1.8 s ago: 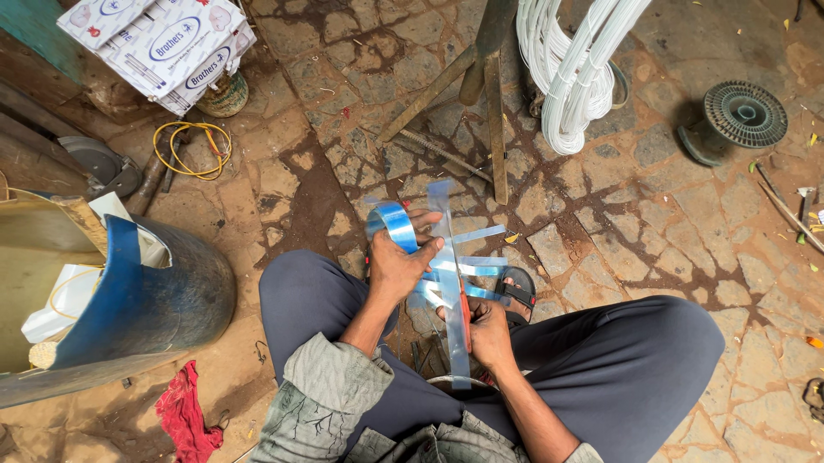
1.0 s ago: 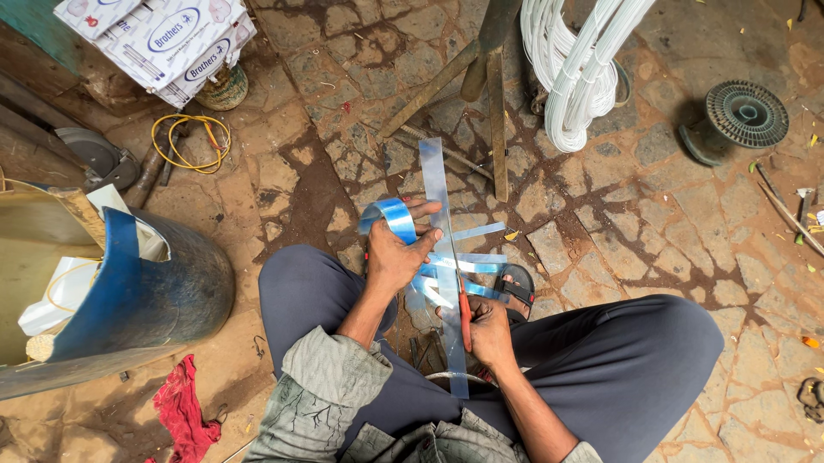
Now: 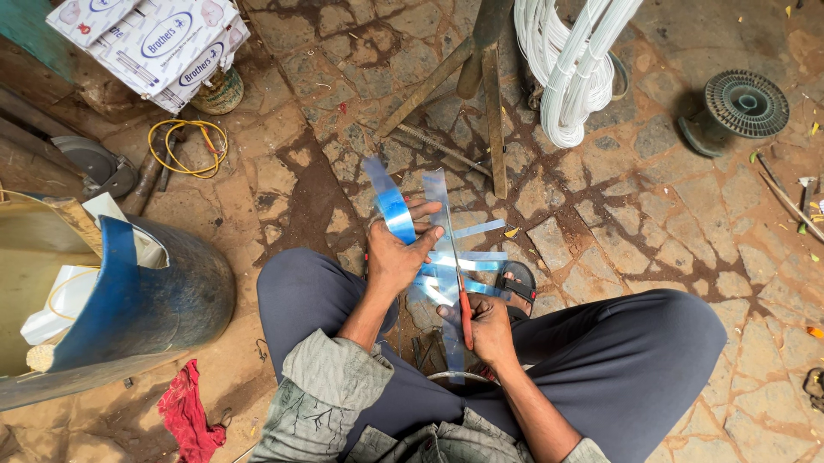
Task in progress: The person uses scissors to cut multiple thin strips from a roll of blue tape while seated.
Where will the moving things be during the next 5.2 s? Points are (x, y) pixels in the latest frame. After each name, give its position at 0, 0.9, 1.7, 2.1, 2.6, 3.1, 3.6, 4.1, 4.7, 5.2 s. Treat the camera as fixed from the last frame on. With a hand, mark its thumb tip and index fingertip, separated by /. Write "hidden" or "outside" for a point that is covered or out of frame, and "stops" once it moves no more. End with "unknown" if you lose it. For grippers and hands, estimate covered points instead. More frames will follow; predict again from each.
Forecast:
red-handled scissors: (460, 280) (465, 282) (473, 285) (495, 252) (457, 254) (449, 225) (497, 246) (479, 261) (477, 270) (459, 290)
bunch of shiny blue plastic strips: (395, 215) (403, 222) (407, 234) (377, 206) (383, 207) (369, 205) (435, 233) (414, 226) (373, 221) (382, 205)
translucent pale blue plastic strip: (447, 270) (449, 287) (451, 297) (469, 301) hidden hidden hidden hidden hidden hidden
translucent pale blue plastic strip: hidden hidden hidden hidden hidden (390, 191) (453, 253) (451, 258) (430, 239) (425, 209)
left hand: (439, 233)/(434, 207) (445, 240)/(443, 217) (446, 257)/(443, 234) (418, 206)/(411, 192) (361, 179)/(392, 170) (403, 195)/(409, 201) (450, 251)/(447, 264) (452, 249)/(449, 242) (421, 225)/(414, 211) (431, 224)/(419, 193)
right hand: (440, 310)/(464, 325) (445, 310)/(465, 324) (456, 310)/(463, 318) (469, 261)/(471, 263) (454, 268)/(459, 268) (442, 234)/(441, 239) (462, 267)/(465, 258) (459, 287)/(459, 282) (452, 312)/(466, 295) (444, 321)/(456, 325)

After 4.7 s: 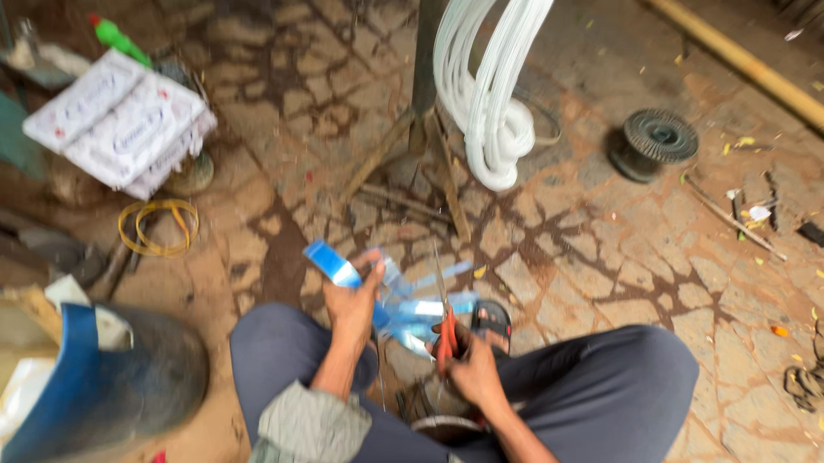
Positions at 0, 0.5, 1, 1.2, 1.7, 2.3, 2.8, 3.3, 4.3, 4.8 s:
red-handled scissors: (447, 306) (431, 328) (429, 327) (429, 324) (435, 325) (433, 328) (434, 327) (439, 321) stops
bunch of shiny blue plastic strips: (340, 269) (345, 253) (345, 254) (346, 252) (358, 258) (354, 258) (357, 257) (370, 261) (371, 268) (369, 256)
translucent pale blue plastic strip: (397, 280) (389, 252) (383, 248) (382, 245) (393, 253) (392, 255) (395, 254) (404, 257) (411, 266) (411, 262)
left hand: (387, 268)/(379, 255) (394, 266)/(380, 237) (391, 270)/(376, 233) (391, 271)/(376, 234) (400, 277)/(387, 240) (398, 276)/(385, 237) (403, 278)/(389, 240) (415, 281)/(403, 244) (412, 281)/(404, 255) (411, 270)/(403, 247)
right hand: (427, 351)/(440, 332) (419, 361)/(432, 364) (418, 365)/(438, 369) (418, 363)/(436, 368) (421, 360)/(439, 369) (424, 359)/(434, 362) (423, 359)/(434, 364) (427, 352)/(444, 362) (423, 349)/(442, 361) (423, 351)/(437, 362)

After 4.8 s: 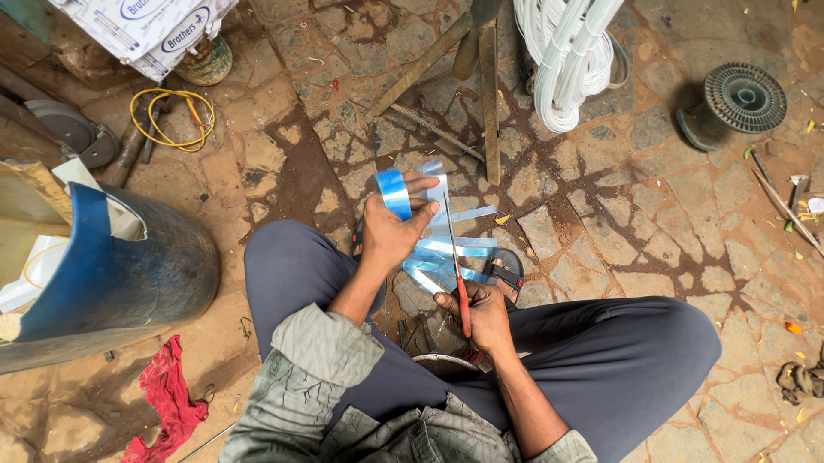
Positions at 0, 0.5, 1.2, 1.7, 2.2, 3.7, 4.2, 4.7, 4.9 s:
bunch of shiny blue plastic strips: (394, 193) (401, 209) (401, 194) (406, 206) (397, 194) (405, 205) (399, 204) (403, 208) (398, 197)
translucent pale blue plastic strip: (438, 206) (442, 208) (443, 213) (445, 215) (439, 213) (443, 207) (437, 213) (441, 223) (439, 225)
left hand: (437, 214)/(433, 188) (441, 224)/(435, 195) (444, 220)/(440, 189) (447, 231)/(444, 203) (441, 219)/(438, 192) (444, 228)/(440, 201) (438, 220)/(436, 194) (443, 225)/(438, 199) (438, 214)/(435, 189)

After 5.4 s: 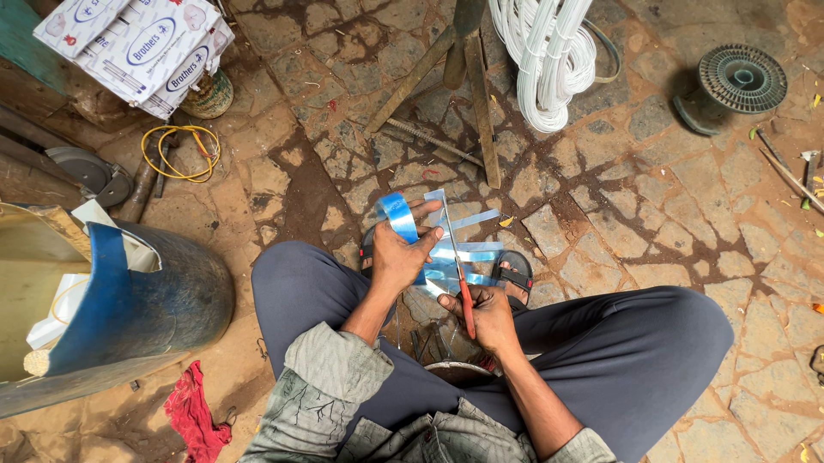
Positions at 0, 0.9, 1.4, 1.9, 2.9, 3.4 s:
red-handled scissors: (462, 273) (478, 265) (472, 226) (439, 235) (476, 227) (495, 218)
bunch of shiny blue plastic strips: (400, 217) (412, 231) (358, 215) (342, 184) (401, 228) (388, 207)
translucent pale blue plastic strip: (442, 244) (452, 262) (444, 247) hidden hidden hidden
translucent pale blue plastic strip: hidden hidden hidden hidden (457, 205) (431, 213)
left hand: (439, 233)/(438, 208) (448, 252)/(449, 225) (357, 189)/(380, 185) (344, 170)/(369, 169) (442, 237)/(435, 221) (407, 190)/(422, 193)
right hand: (443, 300)/(463, 317) (449, 285)/(466, 301) (461, 242)/(463, 248) (437, 245)/(443, 250) (454, 249)/(457, 246) (463, 248)/(479, 241)

